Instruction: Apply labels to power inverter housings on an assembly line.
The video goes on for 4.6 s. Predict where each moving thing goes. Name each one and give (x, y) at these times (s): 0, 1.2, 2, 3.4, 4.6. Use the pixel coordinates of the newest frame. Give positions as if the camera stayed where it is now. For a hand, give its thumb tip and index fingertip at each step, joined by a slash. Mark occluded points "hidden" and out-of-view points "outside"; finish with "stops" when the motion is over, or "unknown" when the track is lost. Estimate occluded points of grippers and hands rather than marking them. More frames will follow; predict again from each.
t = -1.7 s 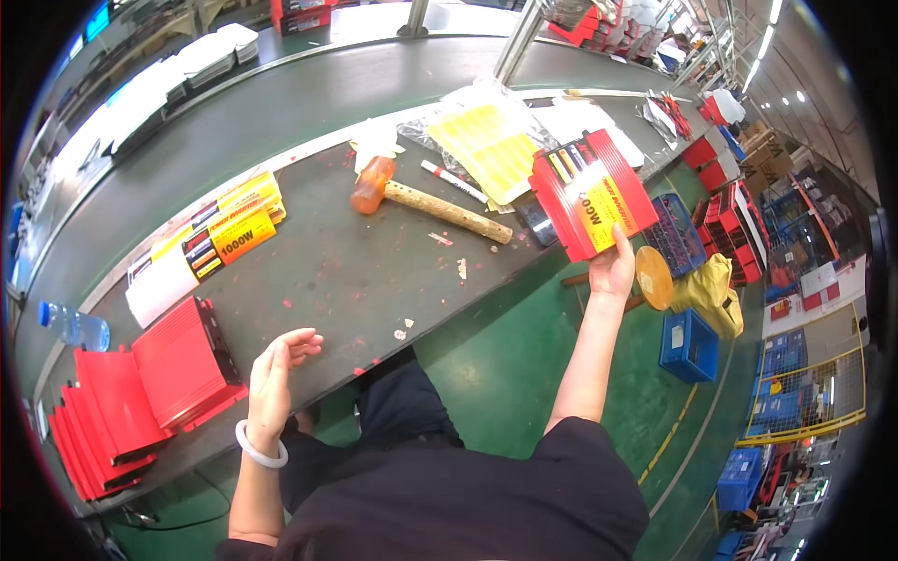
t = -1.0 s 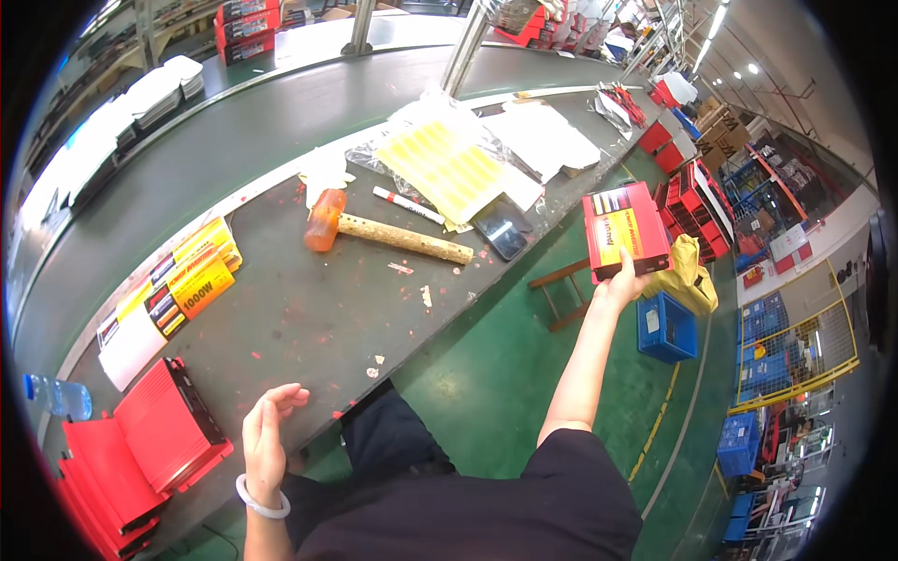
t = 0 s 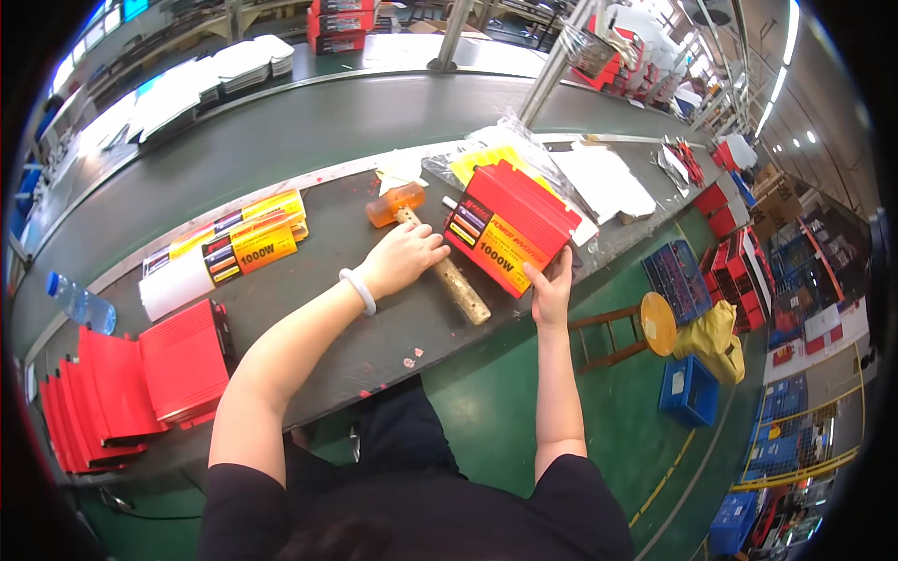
red power inverter housing: (511, 224) (486, 236) stops
red power inverter housing: (187, 362) (188, 371) (254, 374) stops
orange mallet with wooden handle: (432, 255) (411, 245) stops
yellow and black 1000W label: (248, 250) (248, 250) (242, 251) (174, 288) (166, 330)
white label backing sheet: (182, 280) (182, 280) (206, 269) (219, 314) (189, 313)
left hand: (429, 258)/(441, 251) (147, 366)/(126, 348) (181, 376)/(162, 351) (176, 340)/(181, 328) (190, 348)/(196, 333)
right hand: (524, 265)/(554, 235) (275, 329)/(286, 284) (273, 238)/(277, 197) (188, 302)/(182, 283) (206, 335)/(194, 327)

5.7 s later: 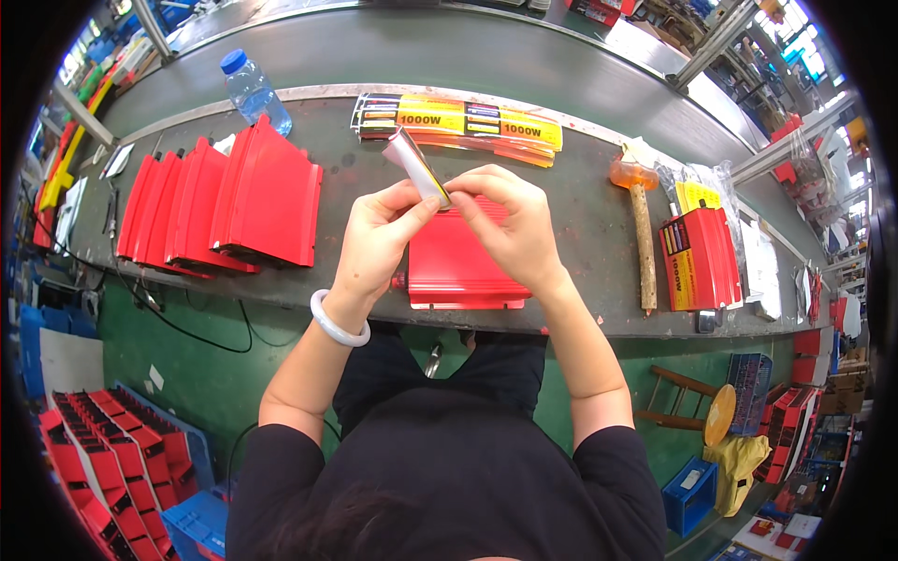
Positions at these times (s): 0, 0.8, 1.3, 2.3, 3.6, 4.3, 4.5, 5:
yellow and black 1000W label: (432, 171) (603, 196) (641, 199) (459, 184) (506, 163) (477, 228) (476, 229) (488, 232)
white label backing sheet: (415, 168) (356, 230) (299, 288) hidden hidden hidden hidden hidden
left hand: (435, 201)/(447, 194) (270, 242)/(276, 239) (271, 299)/(278, 296) (424, 216)/(449, 183) (397, 177)/(399, 161) (409, 239)/(395, 205) (408, 238)/(390, 195) (404, 236)/(402, 225)
right hand: (457, 200)/(454, 186) (642, 182)/(619, 162) (667, 204)/(642, 168) (463, 230)/(464, 213) (598, 198)/(617, 181) (548, 244)/(558, 223) (553, 238)/(550, 224) (561, 248)/(564, 246)

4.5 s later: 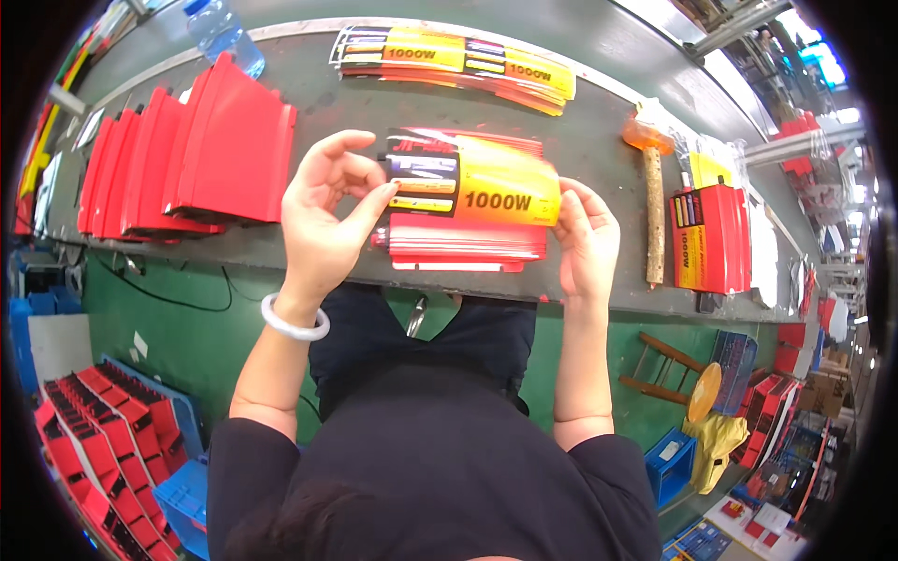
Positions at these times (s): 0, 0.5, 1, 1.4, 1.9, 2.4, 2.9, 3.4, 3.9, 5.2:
yellow and black 1000W label: (473, 180) (488, 184) (490, 200) (481, 173) (487, 173) (474, 190) stops
left hand: (391, 188)/(370, 137) (386, 185)/(384, 172) (391, 203)/(386, 198) (397, 172)/(391, 169) (399, 170)/(395, 168) (398, 192)/(374, 162) (401, 203)/(384, 157) (403, 204)/(393, 155) stops
right hand: (561, 195)/(558, 179) (570, 209)/(575, 207) (566, 215)/(576, 214) (551, 199)/(564, 188) (556, 201)/(574, 187) (548, 207)/(573, 177) (547, 212)/(572, 181) unknown

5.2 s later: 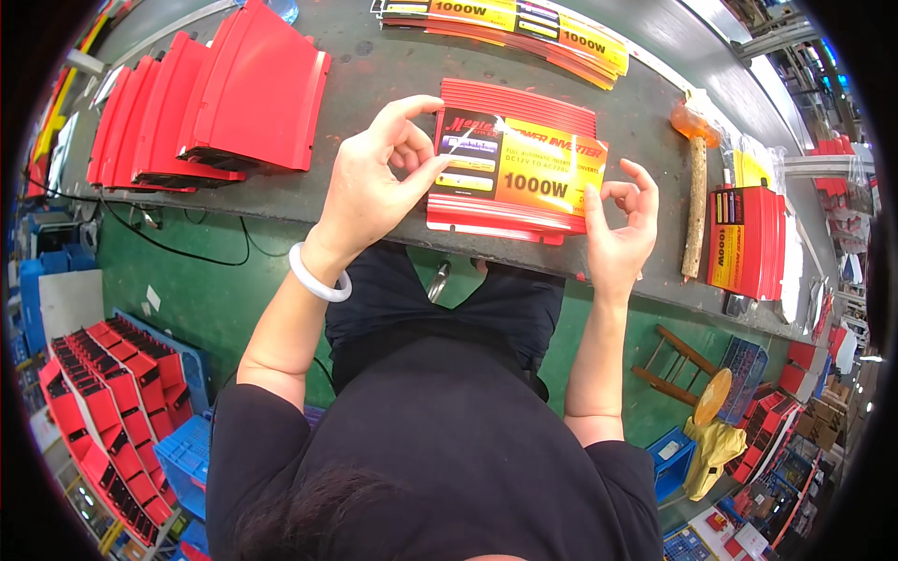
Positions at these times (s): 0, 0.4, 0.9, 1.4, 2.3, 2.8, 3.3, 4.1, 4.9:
red power inverter housing: (511, 160) (511, 160) (511, 160) (511, 160) (516, 163) (508, 162) (511, 160) (516, 147) (691, 311)
orange mallet with wooden handle: (697, 189) (697, 189) (697, 189) (697, 189) (697, 189) (697, 189) (697, 189) (697, 189) (687, 168)
yellow and black 1000W label: (519, 160) (519, 160) (518, 160) (519, 160) (518, 165) (512, 163) (511, 163) (501, 156) (681, 319)
left hand: (443, 160)/(440, 106) (443, 160)/(444, 107) (438, 165)/(453, 112) (495, 217)/(509, 151) (470, 220)/(471, 121) (449, 208)/(416, 117) (451, 176)/(458, 117) (446, 139)/(433, 87) (673, 194)/(698, 203)
right hand: (588, 192)/(620, 163) (585, 193)/(619, 164) (584, 194)/(618, 163) (533, 195)/(546, 145) (597, 220)/(640, 183) (540, 242)/(587, 192) (462, 199)/(483, 132) (575, 171)/(576, 150) (675, 364)/(696, 345)

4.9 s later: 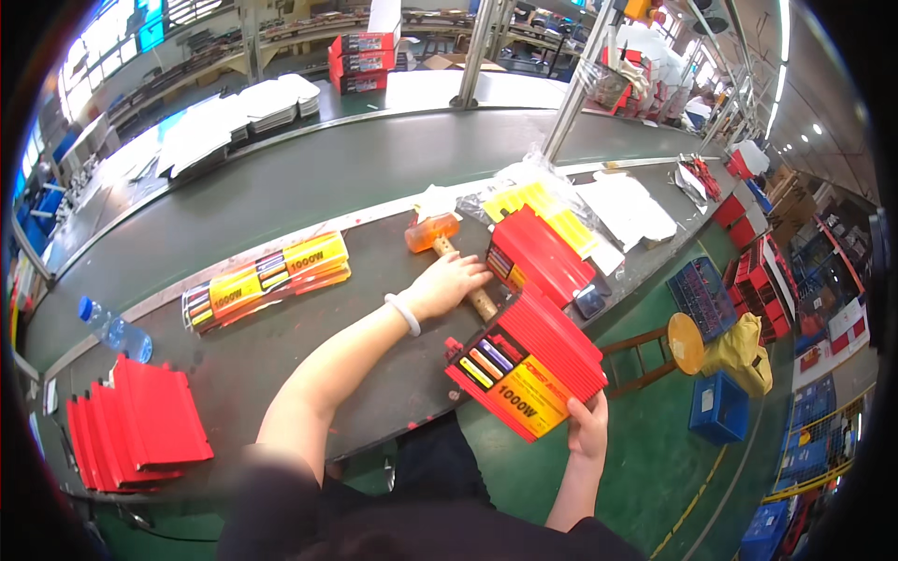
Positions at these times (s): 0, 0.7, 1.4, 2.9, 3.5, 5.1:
red power inverter housing: (528, 365) (544, 369) (524, 320) (493, 281) stops
red power inverter housing: (161, 412) (161, 412) (161, 412) (161, 412) (153, 409) (287, 398)
orange mallet with wooden handle: (455, 264) (438, 179) (432, 203) (422, 208) stops
yellow and black 1000W label: (514, 383) (537, 396) (508, 339) (472, 301) stops
left hand: (464, 289)/(487, 275) (453, 189)/(451, 164) (451, 198)/(448, 194) (290, 445)/(256, 409) (155, 484)/(132, 472) (215, 427)/(189, 397)
right hand: (567, 401)/(580, 366) (593, 410)/(594, 369) (564, 370)/(580, 340) (514, 333)/(536, 324) (196, 480)/(168, 420) (274, 286)/(264, 264)

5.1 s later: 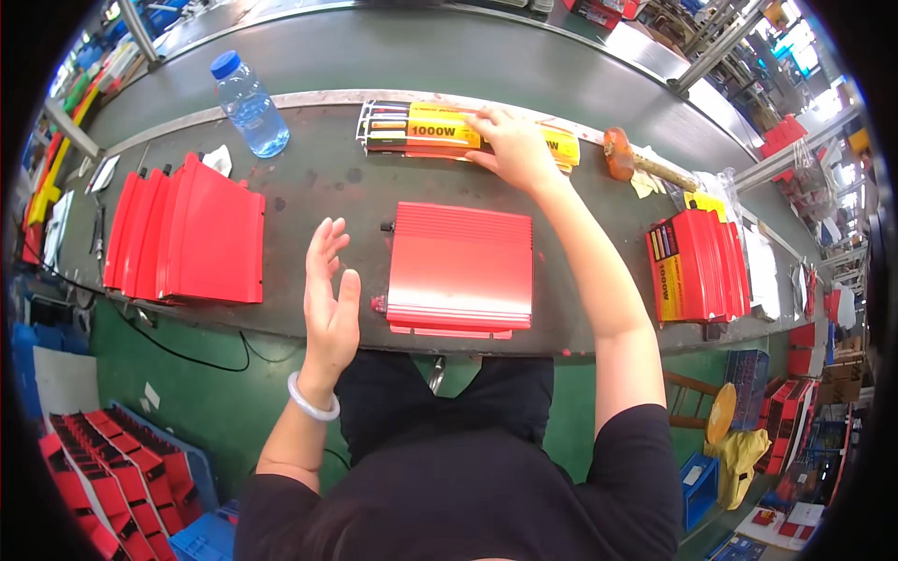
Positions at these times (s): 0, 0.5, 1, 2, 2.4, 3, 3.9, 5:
yellow and black 1000W label: (418, 129) (429, 125) (435, 128) (425, 128) (448, 132) (442, 116) (578, 107) (462, 187)
backing sheet with 1000W label: (471, 133) (477, 131) (476, 131) (472, 126) (497, 125) (502, 119) (461, 110) (462, 132)
left hand: (353, 269)/(326, 220) (358, 145)/(376, 154) (381, 152)/(385, 151) (444, 157)/(450, 154) (442, 157)/(448, 155) (412, 145)/(416, 142) (381, 121)/(377, 117) (392, 177)/(411, 149)
right hand: (472, 148)/(473, 121) (489, 142)/(496, 143) (494, 149)/(496, 144) (455, 155)/(455, 149) (457, 151)/(455, 143) (454, 116)/(460, 119) (619, 126)/(609, 112) (514, 199)/(500, 179)

